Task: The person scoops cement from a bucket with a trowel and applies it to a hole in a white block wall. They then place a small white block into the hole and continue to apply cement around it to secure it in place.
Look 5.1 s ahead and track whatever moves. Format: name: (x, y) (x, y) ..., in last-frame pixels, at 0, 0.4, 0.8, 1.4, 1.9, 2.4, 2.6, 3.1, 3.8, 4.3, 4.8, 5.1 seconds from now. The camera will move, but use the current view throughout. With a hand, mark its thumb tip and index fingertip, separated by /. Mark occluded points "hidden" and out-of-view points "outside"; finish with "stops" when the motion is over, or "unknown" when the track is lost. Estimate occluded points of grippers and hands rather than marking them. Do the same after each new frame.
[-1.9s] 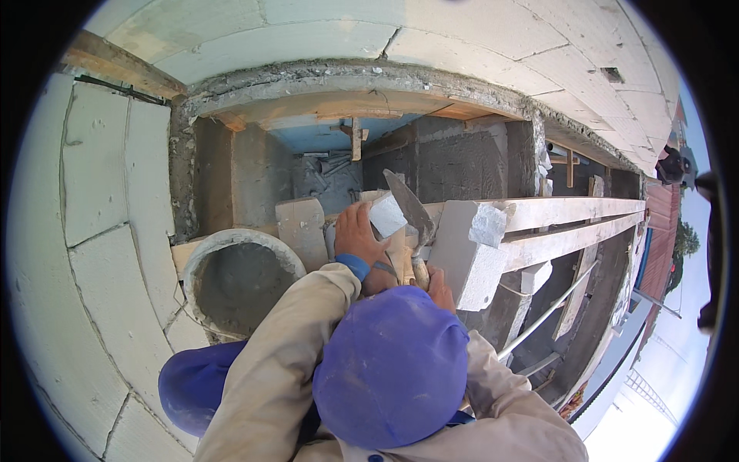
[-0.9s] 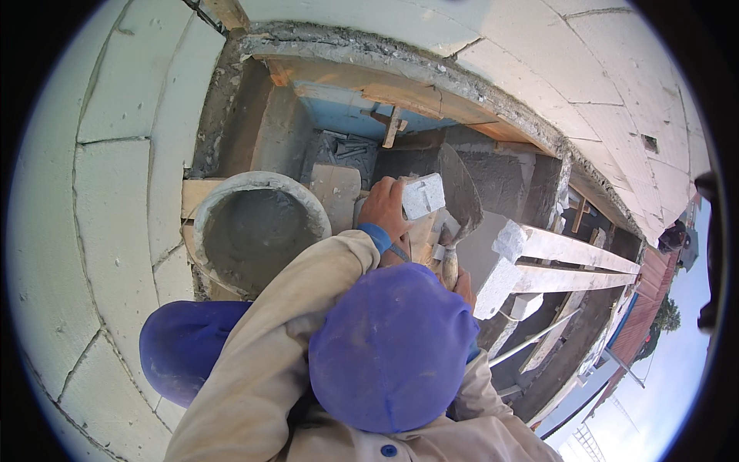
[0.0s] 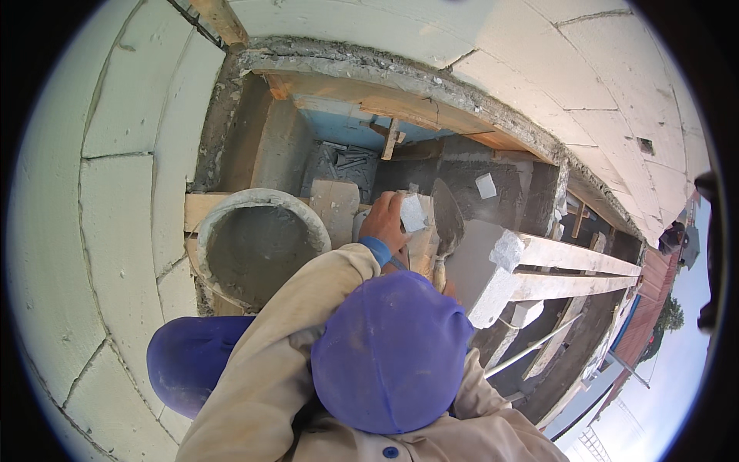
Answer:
metal trowel with wooden handle: (447, 222) (458, 197) (427, 172) (420, 175) (424, 175) (326, 198) (289, 221) (308, 245) (304, 245) (276, 212) (269, 169) (295, 159)
small white block piece: (412, 213) (413, 129) outside hidden hidden (184, 190) (194, 213) (221, 185) (188, 219) (176, 221) (196, 201) (206, 158)
left hand: (408, 233)/(401, 195) (435, 152)/(396, 102) unknown
right hand: (427, 287)/(439, 289) (435, 265)/(444, 265) (394, 246)/(397, 240) (401, 234)/(401, 230) (414, 241)/(413, 235) (414, 233)/(405, 203) (377, 208)/(365, 191) (354, 211)/(331, 210) (367, 242)/(350, 223) (362, 215)/(344, 179) (392, 167)/(376, 153) (420, 157)/(406, 160)

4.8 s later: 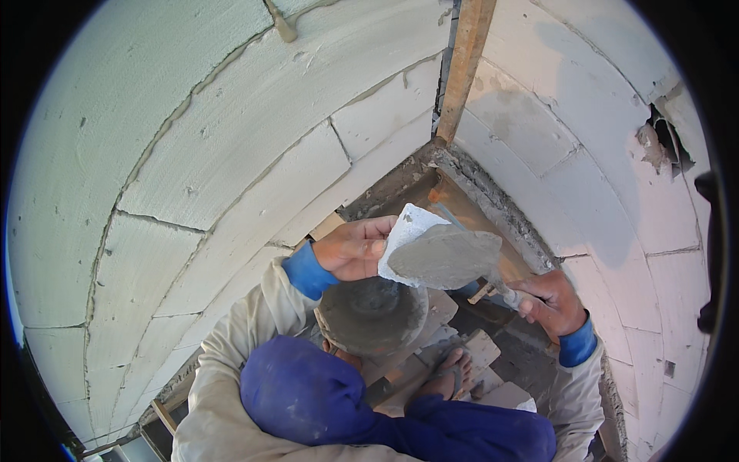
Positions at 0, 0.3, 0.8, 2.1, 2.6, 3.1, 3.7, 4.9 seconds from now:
metal trowel with wooden handle: (453, 258) (464, 263) (534, 246) (526, 263) (529, 264) (523, 270) (516, 276) (578, 206)
small white block piece: (405, 237) (428, 218) (505, 199) (654, 146) (658, 144) stops
left hand: (377, 244)/(417, 229) (399, 226)/(431, 212) (484, 196)/(500, 196) (640, 161)/(641, 139) (648, 147)/(651, 129) (642, 133)/(641, 121) (642, 130)/(635, 128) (316, 288)/(330, 283)
right hand: (523, 304)/(510, 293) (531, 309)/(518, 307) (572, 309)/(558, 330) (541, 313)/(525, 330) (542, 315)/(526, 331) (538, 318)/(526, 338) (534, 322)/(523, 342) (590, 265)/(585, 260)

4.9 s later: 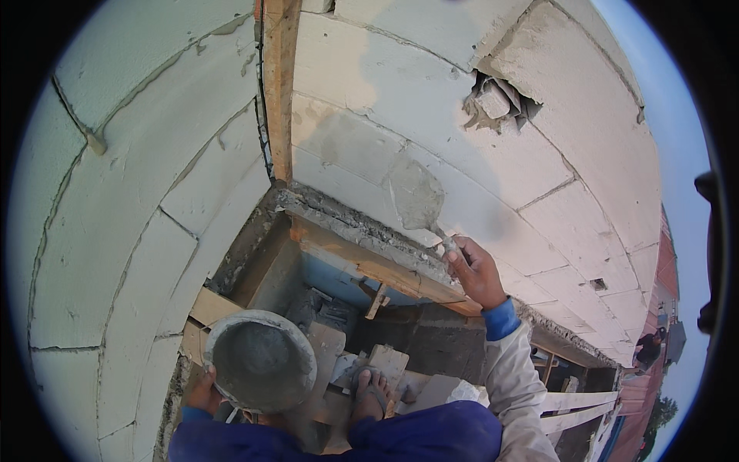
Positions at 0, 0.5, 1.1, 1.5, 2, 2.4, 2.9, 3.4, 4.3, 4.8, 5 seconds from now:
metal trowel with wooden handle: (419, 200) (479, 161) (307, 328) (276, 352) (319, 343) (313, 335) (314, 302) (321, 326) (200, 208) (208, 206) (190, 180)
cement bucket: (260, 360) (256, 360) (277, 346) (280, 339) (292, 344) (287, 336) (293, 291) (297, 288) (266, 359) stops
left hand: (211, 366)/(223, 357) (209, 365)/(221, 357) (241, 351)/(240, 331) (257, 336)/(256, 318) (258, 357)/(257, 329) (253, 340)/(254, 313) (261, 316)/(268, 284) (262, 319)/(261, 290) (236, 396)/(229, 374) stops
right hand: (451, 249)/(447, 246) (499, 206)/(482, 208) (352, 354)/(350, 339) (314, 358)/(310, 349) (350, 362)/(360, 358) (358, 356)/(351, 345) (363, 323)/(346, 306) (351, 355)/(350, 340) (230, 186)/(232, 174) (244, 196)/(242, 187) (228, 160)/(228, 149)

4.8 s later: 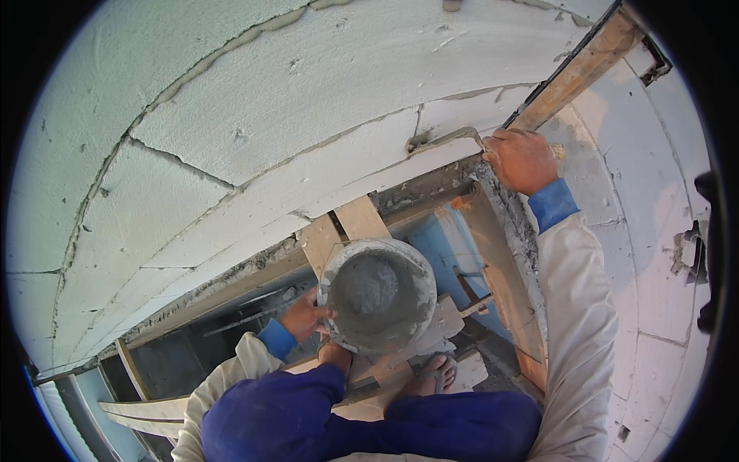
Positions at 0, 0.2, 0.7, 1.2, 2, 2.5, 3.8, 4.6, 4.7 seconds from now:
metal trowel with wooden handle: (449, 137) (463, 105) (475, 124) (470, 86) (374, 269) (418, 209) (416, 281) hidden hidden
cement bucket: (376, 296) (378, 295) (378, 296) (376, 295) (382, 251) (347, 265) (408, 267) hidden hidden
left hand: (332, 313)/(337, 289) (333, 313)/(339, 289) (333, 313)/(339, 289) (331, 313)/(339, 287) (346, 287)/(346, 257) (307, 297)/(305, 270) (362, 289)/(366, 259) unknown
right hand: (492, 157)/(493, 147) (516, 123)/(520, 113) (536, 150)/(538, 138) (518, 103)/(521, 89) (421, 281)/(413, 269) (446, 229)/(453, 223) (451, 287)/(461, 283) unknown

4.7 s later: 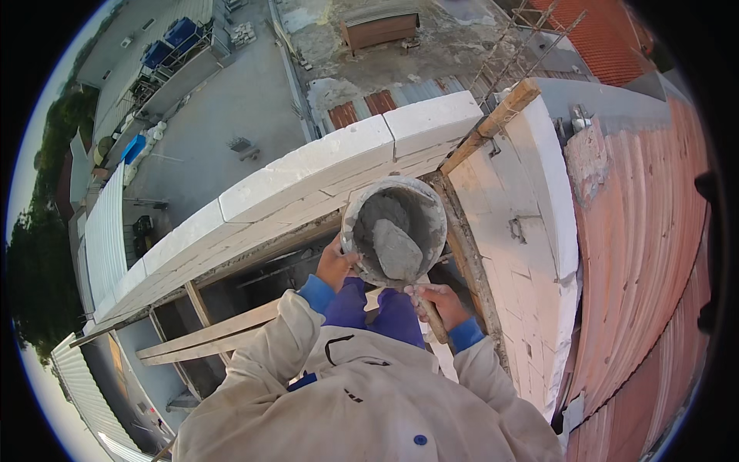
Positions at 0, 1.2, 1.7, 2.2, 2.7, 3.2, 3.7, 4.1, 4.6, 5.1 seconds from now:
metal trowel with wooden handle: (398, 253) (403, 136) (391, 144) (386, 139) (380, 157) (355, 161) (278, 258) (251, 298) (231, 209) (240, 190)
cement bucket: (394, 230) (266, 306) (279, 312) (278, 321) (285, 334) (279, 315) (262, 283) (234, 282) (244, 335) (264, 375)
left hand: (359, 259)/(360, 233) (261, 334)/(255, 323) (271, 347)/(263, 334) (276, 356)/(266, 344) (285, 364)/(279, 356) (284, 350)/(271, 342) (272, 323)/(258, 310) (248, 320)/(232, 307) (255, 365)/(245, 357) (275, 399)/(272, 399)
right hand: (421, 289)/(409, 293) (402, 164)/(412, 168) (390, 157)/(384, 173) (390, 148)/(387, 164) (382, 168)/(382, 184) (366, 167)/(368, 186) (309, 258)/(315, 249) (278, 297)/(287, 295) (256, 221)/(261, 215) (263, 202)/(269, 192)

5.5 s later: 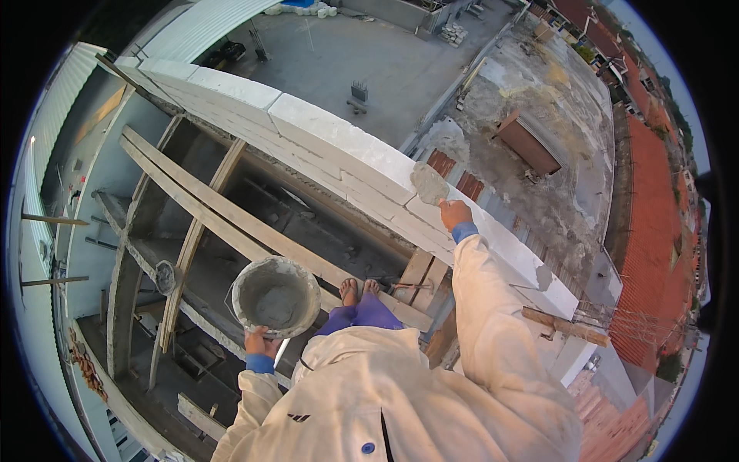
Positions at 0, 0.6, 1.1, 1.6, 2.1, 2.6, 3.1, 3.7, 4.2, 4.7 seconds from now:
metal trowel with wooden handle: (432, 187) (428, 192) (452, 184) (450, 204) (388, 273) (379, 265) (399, 233) (444, 246) (434, 215) (338, 268)
cement bucket: (276, 297) (275, 315) (273, 330) (291, 300) (338, 231) (323, 241) (301, 283) (283, 326) (286, 337) (299, 287)
left hand: (263, 327)/(255, 318) (264, 347)/(258, 339) (267, 359)/(264, 356) (284, 333)/(272, 321) (316, 264)/(310, 249) (307, 271)/(303, 268) (293, 319)/(280, 305) (277, 358)/(267, 350) (279, 367)/(273, 361) (289, 323)/(280, 313)
right hand: (441, 202)/(445, 209) (443, 204)/(450, 214) (459, 201)/(466, 206) (457, 225)/(462, 232) (414, 283)/(417, 294) (414, 294)/(411, 282) (436, 258)/(443, 249) (443, 262)/(451, 266) (440, 241)/(448, 239) (382, 276)/(378, 265)

